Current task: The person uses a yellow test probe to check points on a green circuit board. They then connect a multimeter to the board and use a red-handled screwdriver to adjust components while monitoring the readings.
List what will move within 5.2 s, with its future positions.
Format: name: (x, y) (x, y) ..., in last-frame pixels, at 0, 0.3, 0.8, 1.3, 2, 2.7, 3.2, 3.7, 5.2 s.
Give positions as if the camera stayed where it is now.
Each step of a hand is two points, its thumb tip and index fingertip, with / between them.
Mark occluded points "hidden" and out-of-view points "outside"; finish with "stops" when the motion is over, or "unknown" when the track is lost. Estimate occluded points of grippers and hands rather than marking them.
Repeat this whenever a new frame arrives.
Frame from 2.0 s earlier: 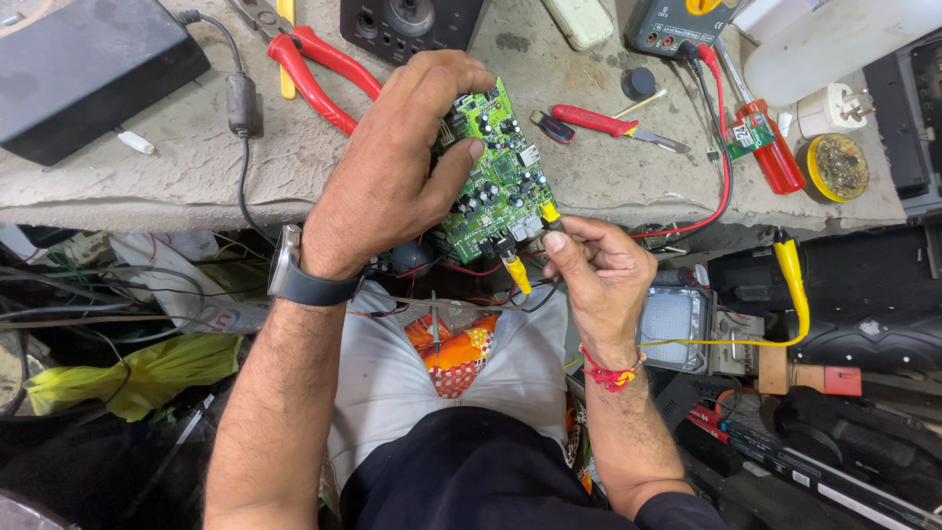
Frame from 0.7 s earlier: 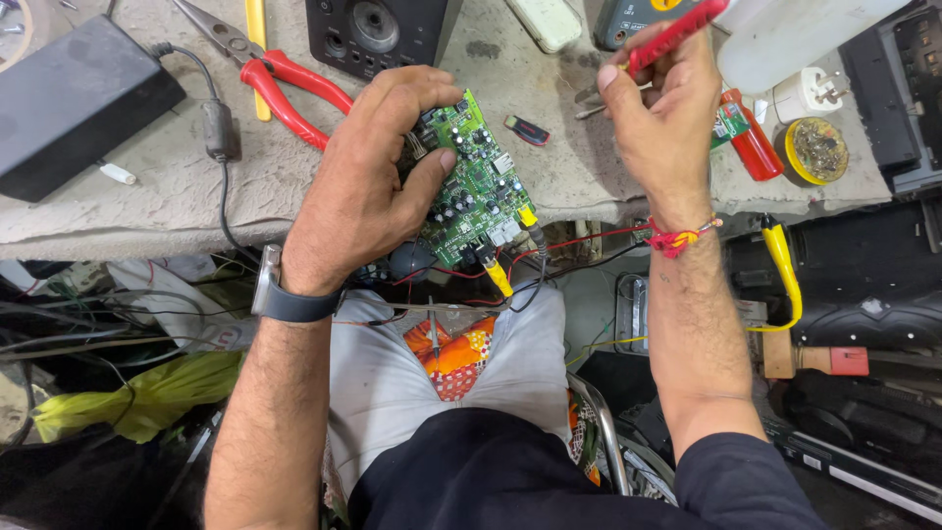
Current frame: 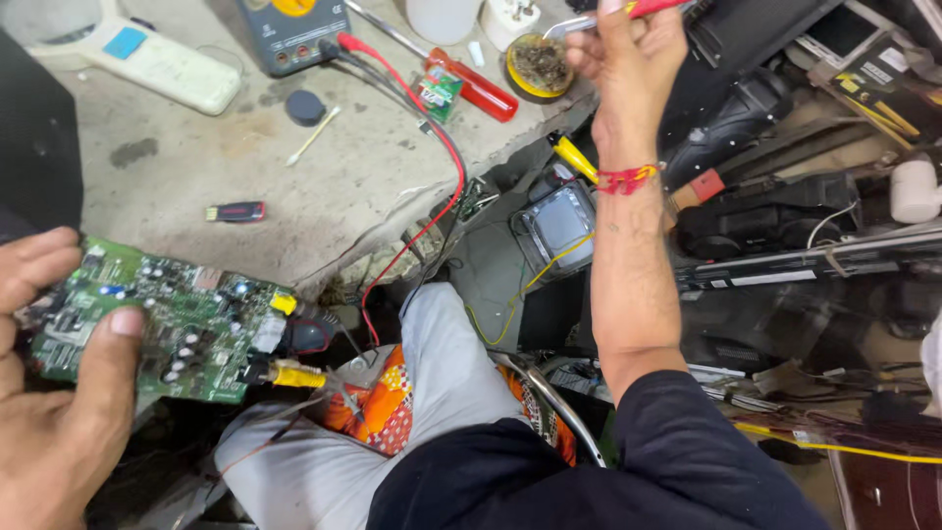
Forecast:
green circuit board: (165, 324) (168, 315) (162, 303) (160, 293) (128, 308) (93, 326) (86, 335) (86, 333) (116, 333)
red-handled metal blade tool: (626, 12) outside outside outside (309, 199) (271, 243) (266, 242) (297, 224) (624, 48)
left hand: (134, 309)/(79, 275) (128, 311)/(71, 266) (123, 298)/(65, 261) (122, 276)/(62, 228) (79, 287)/(5, 227) (45, 300)/outside (35, 309)/outside (35, 308)/outside (72, 316)/outside
right hand: outside outside outside outside (303, 190)/(297, 179) (253, 252)/(249, 221) (247, 258)/(240, 224) (272, 234)/(274, 201) (609, 39)/(614, 39)

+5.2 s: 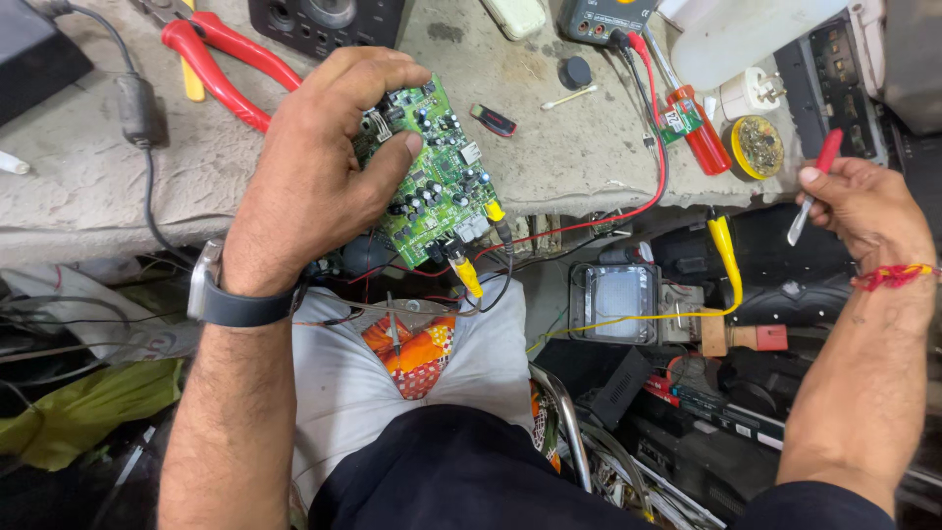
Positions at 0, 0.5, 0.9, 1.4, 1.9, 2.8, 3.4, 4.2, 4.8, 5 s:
green circuit board: (430, 174) (447, 163) (450, 159) (456, 177) (450, 191) (473, 198) (477, 202) (480, 216) stops
red-handled metal blade tool: (814, 184) (787, 156) (795, 160) stops
black cable with plug: (506, 238) (506, 238) (506, 238) (517, 241) (516, 247) (524, 246) (523, 248) (511, 266) stops
left hand: (411, 145)/(414, 83) (426, 143)/(434, 70) (430, 140)/(442, 67) (437, 153)/(445, 83) (432, 155)/(443, 82) (452, 143)/(465, 81) (449, 145)/(466, 89) (449, 156)/(476, 95) (480, 159)/(484, 98) (471, 153)/(478, 96)
right hand: (807, 170)/(809, 172) (785, 143)/(786, 139) (832, 185)/(841, 184) (538, 231)/(546, 214) (511, 237)/(524, 214) (518, 237)/(524, 219) (519, 241)/(524, 220) (560, 247)/(587, 206) (561, 164)/(517, 156) (567, 156)/(512, 151)

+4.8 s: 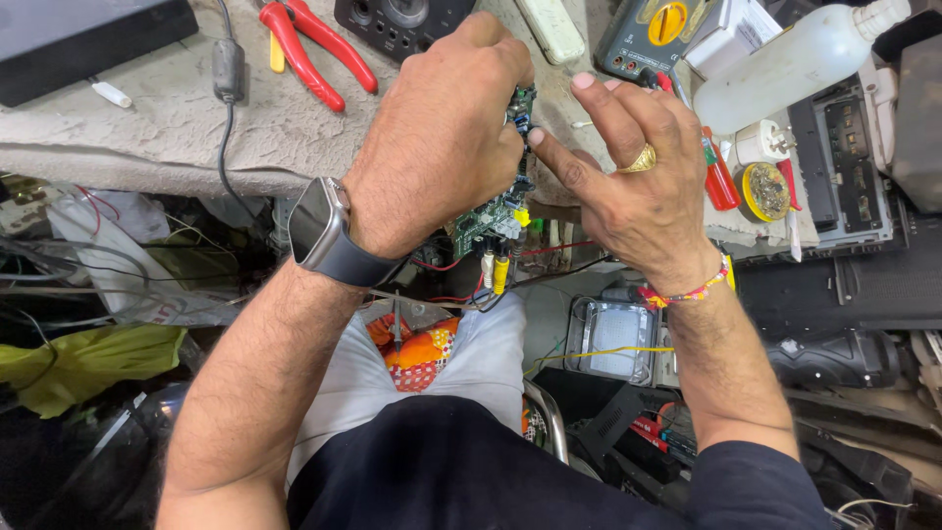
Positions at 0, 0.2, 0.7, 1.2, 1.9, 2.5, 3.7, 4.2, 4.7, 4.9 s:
green circuit board: (508, 184) (505, 186) (501, 187) (474, 174) (467, 161) (463, 151) (476, 175) (480, 170) (462, 161) (461, 154)
left hand: (510, 133)/(520, 82) (503, 128)/(515, 81) (489, 127)/(509, 81) (466, 131)/(481, 81) (461, 128)/(472, 77) (455, 124)/(471, 69) (452, 142)/(457, 106) (453, 142)/(461, 104) (446, 131)/(461, 88) (446, 126)/(463, 83)
right hand: (575, 152)/(539, 137) (581, 147)/(536, 133) (588, 166)/(551, 136) (555, 208)/(570, 181) (515, 234)/(533, 211) (510, 233)/(515, 217) (674, 425)/(610, 309) (737, 520)/(677, 416) (483, 270)/(542, 205) (471, 263)/(527, 196)

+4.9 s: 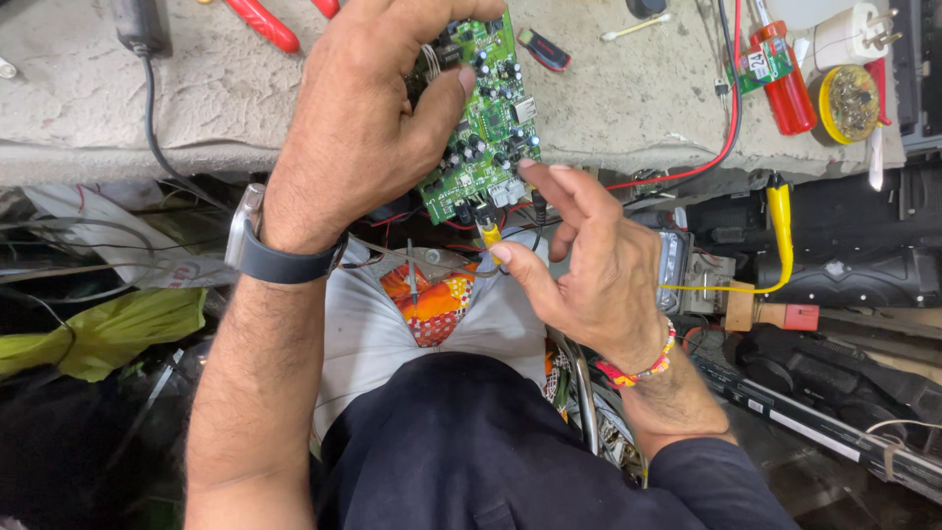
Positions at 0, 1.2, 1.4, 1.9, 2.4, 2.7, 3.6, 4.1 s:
green circuit board: (478, 118) (445, 112) (418, 102) (349, 82) (314, 97) (301, 108) stops
left hand: (456, 78)/(476, 16) (422, 71)/(415, 11) (388, 67)/outside (331, 53)/outside (298, 63)/outside (291, 69)/outside (283, 57)/outside (277, 66)/outside
right hand: (498, 245)/(566, 165) (452, 291)/(547, 173) (403, 291)/(516, 168) (331, 258)/(469, 152) (261, 264)/(432, 152) (284, 282)/(432, 182) (240, 270)/(442, 153) (372, 286)/(474, 204)

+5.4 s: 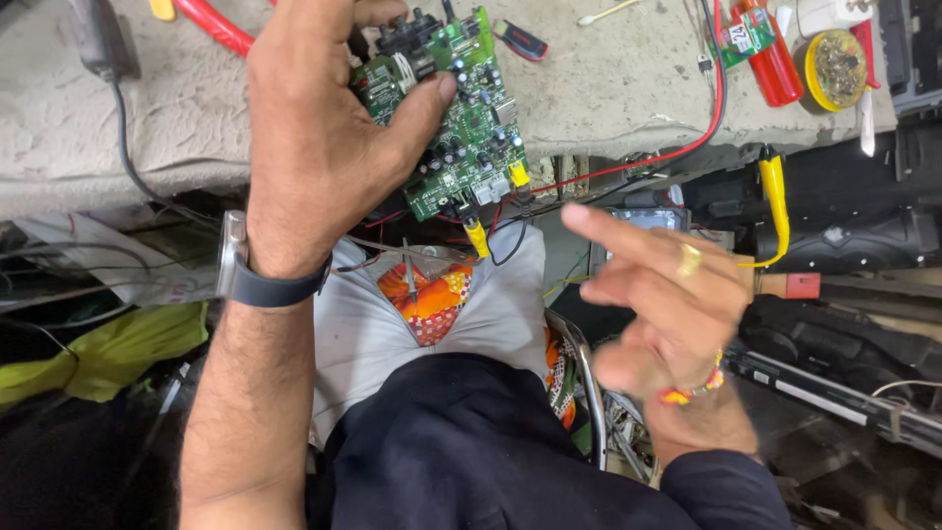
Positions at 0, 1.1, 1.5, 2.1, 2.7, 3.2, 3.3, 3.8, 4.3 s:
green circuit board: (453, 118) (470, 102) (469, 94) (472, 110) (482, 132) (479, 134) (475, 135) (459, 139) (440, 131)
black cable with plug: (524, 203) (524, 203) (524, 203) (524, 203) (524, 203) (524, 203) (524, 203) (513, 211) (501, 206)
left hand: (422, 89)/(383, 27) (465, 63)/outside (462, 60)/outside (466, 73)/outside (469, 94)/(476, 26) (459, 95)/(461, 34) (448, 96)/(455, 35) (426, 102)/(431, 46) (413, 90)/(407, 23)
right hand: (598, 373)/(600, 286) (518, 245)/(585, 220) (524, 236)/(586, 207) (529, 235)/(582, 203) (534, 245)/(570, 218) (560, 209)/(585, 190) (570, 199)/(589, 184) (522, 216)/(516, 188) (505, 218)/(508, 183)

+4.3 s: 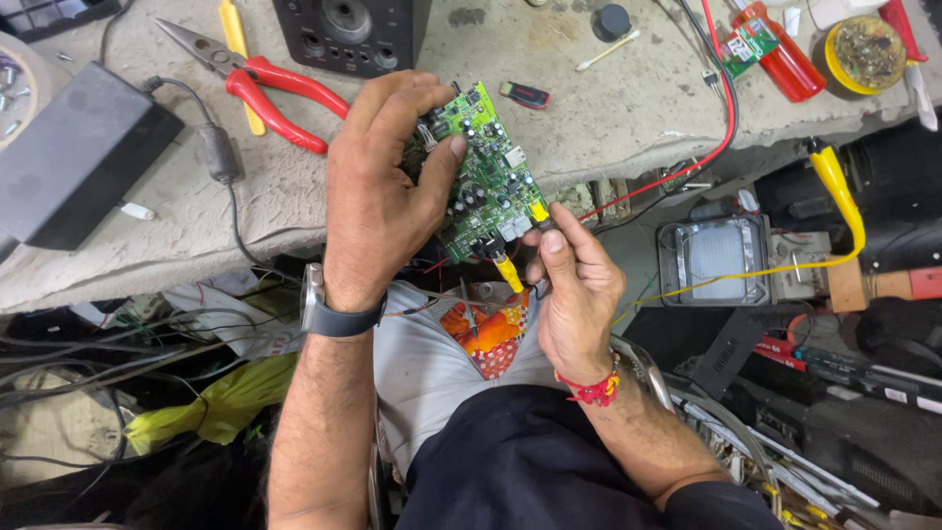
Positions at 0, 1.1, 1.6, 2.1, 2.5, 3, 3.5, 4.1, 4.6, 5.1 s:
green circuit board: (480, 174) (474, 173) (482, 156) (515, 174) (531, 173) (513, 150) (515, 152) (520, 157) (553, 173) (591, 224)
black cable with plug: (549, 233) (536, 248) (588, 301) hidden hidden hidden hidden hidden hidden hidden
left hand: (455, 145)/(443, 96) (450, 143)/(436, 113) (457, 129)/(438, 85) (493, 148)/(465, 88) (514, 155)/(505, 123) (601, 191)/(544, 130) (633, 196)/(553, 129) (653, 202)/(556, 139) (702, 256)/(603, 185) (598, 265)/(576, 223)
right hand: (553, 243)/(552, 211) (548, 264)/(536, 231) (587, 400)/(584, 372) (598, 243)/(568, 220) (588, 223)/(571, 215) (593, 214)/(571, 209) (602, 208)/(588, 215) (602, 212)/(599, 217) (613, 244)/(625, 235) (621, 303)/(652, 291)

